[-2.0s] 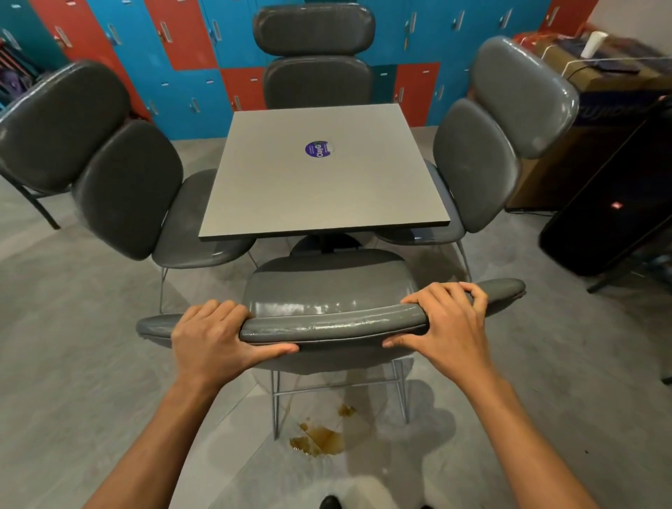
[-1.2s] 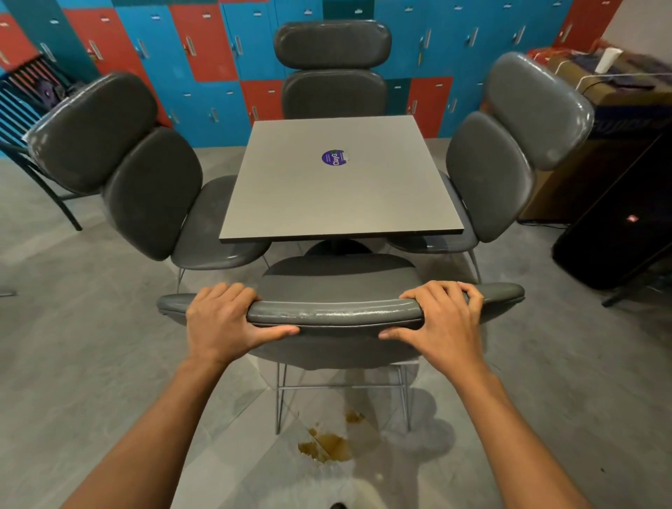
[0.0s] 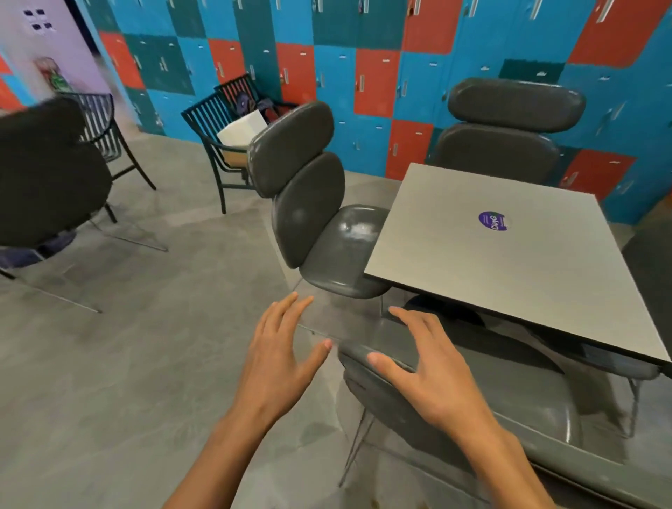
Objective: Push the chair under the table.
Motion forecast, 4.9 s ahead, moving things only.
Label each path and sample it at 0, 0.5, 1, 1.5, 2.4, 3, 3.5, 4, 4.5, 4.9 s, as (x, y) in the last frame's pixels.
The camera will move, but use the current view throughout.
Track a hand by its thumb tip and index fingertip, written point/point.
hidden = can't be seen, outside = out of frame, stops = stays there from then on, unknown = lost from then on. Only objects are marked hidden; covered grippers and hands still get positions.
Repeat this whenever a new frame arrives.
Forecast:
gray padded chair: (310, 208) (310, 208) (310, 208) (310, 208) (310, 208) (310, 208) (318, 200) (322, 198) stops
left hand: (328, 339)/(308, 295) (189, 253)/(182, 217) (188, 189)/(182, 161) (201, 125)/(196, 103) (250, 103)/(261, 85) (280, 118)/(298, 102) (282, 121)/(302, 117) stops
right hand: (373, 352)/(390, 302) (220, 249)/(240, 217) (212, 185)/(234, 163) (221, 124)/(244, 111) (246, 100)/(269, 92) (268, 105)/(289, 106) (268, 115)/(285, 130) (274, 124)/(283, 132) (276, 127)/(285, 136) (279, 129)/(288, 138)

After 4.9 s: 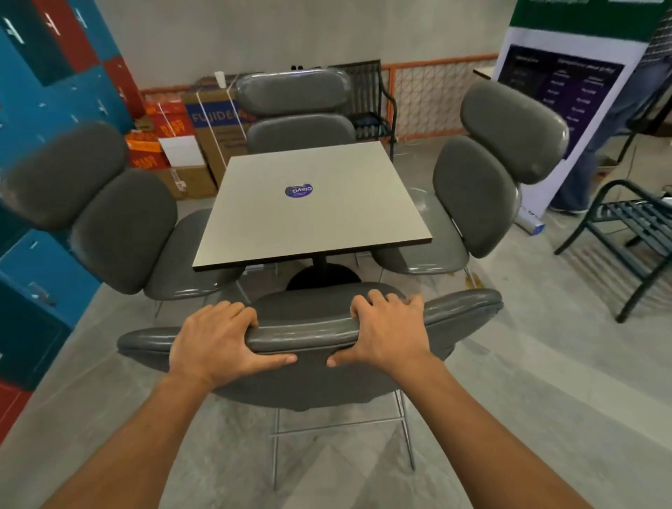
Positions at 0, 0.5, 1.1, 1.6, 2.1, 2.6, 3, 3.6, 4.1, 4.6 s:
gray padded chair: (315, 352) (315, 347) (320, 346) (320, 345) (322, 347) (325, 346) (280, 316) stops
left hand: (294, 351)/(249, 337) (284, 346)/(239, 332) (275, 350)/(244, 329) (281, 348)/(244, 331) (282, 347)/(252, 318) (283, 351)/(255, 321) (138, 359)/(138, 335) outside outside outside
right hand: (326, 362)/(357, 315) (314, 356)/(348, 317) (311, 357)/(345, 319) (314, 356)/(349, 320) (315, 355)/(347, 316) (311, 359)/(343, 322) (210, 360)/(260, 301) outside/(34, 274) outside/(15, 209) outside/(2, 169)

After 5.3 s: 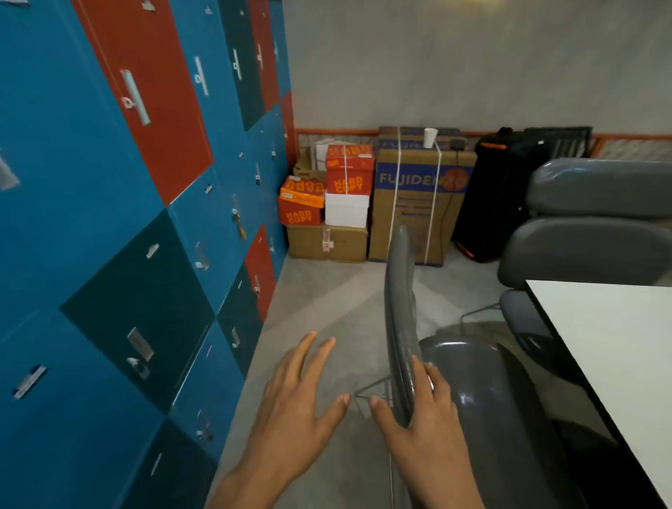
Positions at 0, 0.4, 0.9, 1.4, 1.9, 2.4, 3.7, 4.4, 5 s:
gray padded chair: (425, 378) (425, 378) (425, 378) (425, 378) (440, 395) (441, 390) (427, 392) (447, 419) (448, 424)
left hand: (350, 391)/(331, 336) (357, 325)/(353, 278) (388, 281)/(411, 241) (381, 280)/(414, 271) (381, 288)/(420, 275) (383, 295)/(415, 287) (381, 295)/(400, 274) (402, 328)/(415, 299) (393, 325)/(410, 299)
right hand: (369, 396)/(415, 348) (352, 324)/(398, 306) (374, 266)/(409, 256) (376, 277)/(403, 290) (393, 336)/(448, 367) (390, 335)/(424, 390) (372, 329)/(402, 386) (407, 373)/(461, 435) (404, 375)/(433, 434)

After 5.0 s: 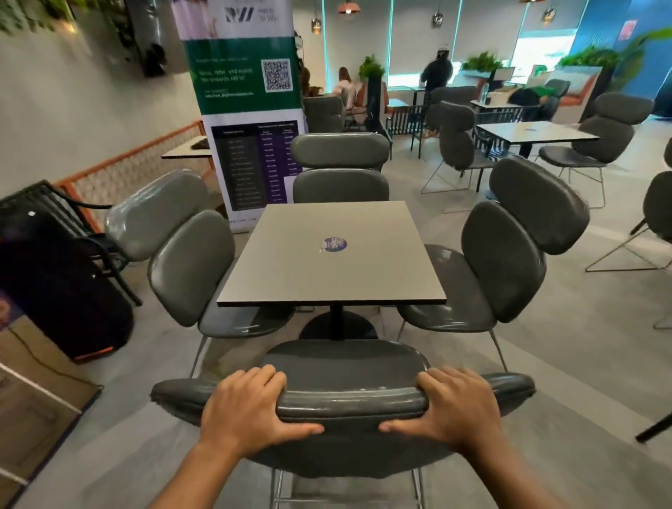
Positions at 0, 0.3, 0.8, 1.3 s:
left hand: (320, 425)/(277, 400) (327, 407)/(283, 386) (329, 412)/(283, 391) (325, 425)/(282, 403)
right hand: (384, 419)/(427, 400) (391, 403)/(431, 384) (391, 409)/(431, 390) (385, 419)/(420, 400)

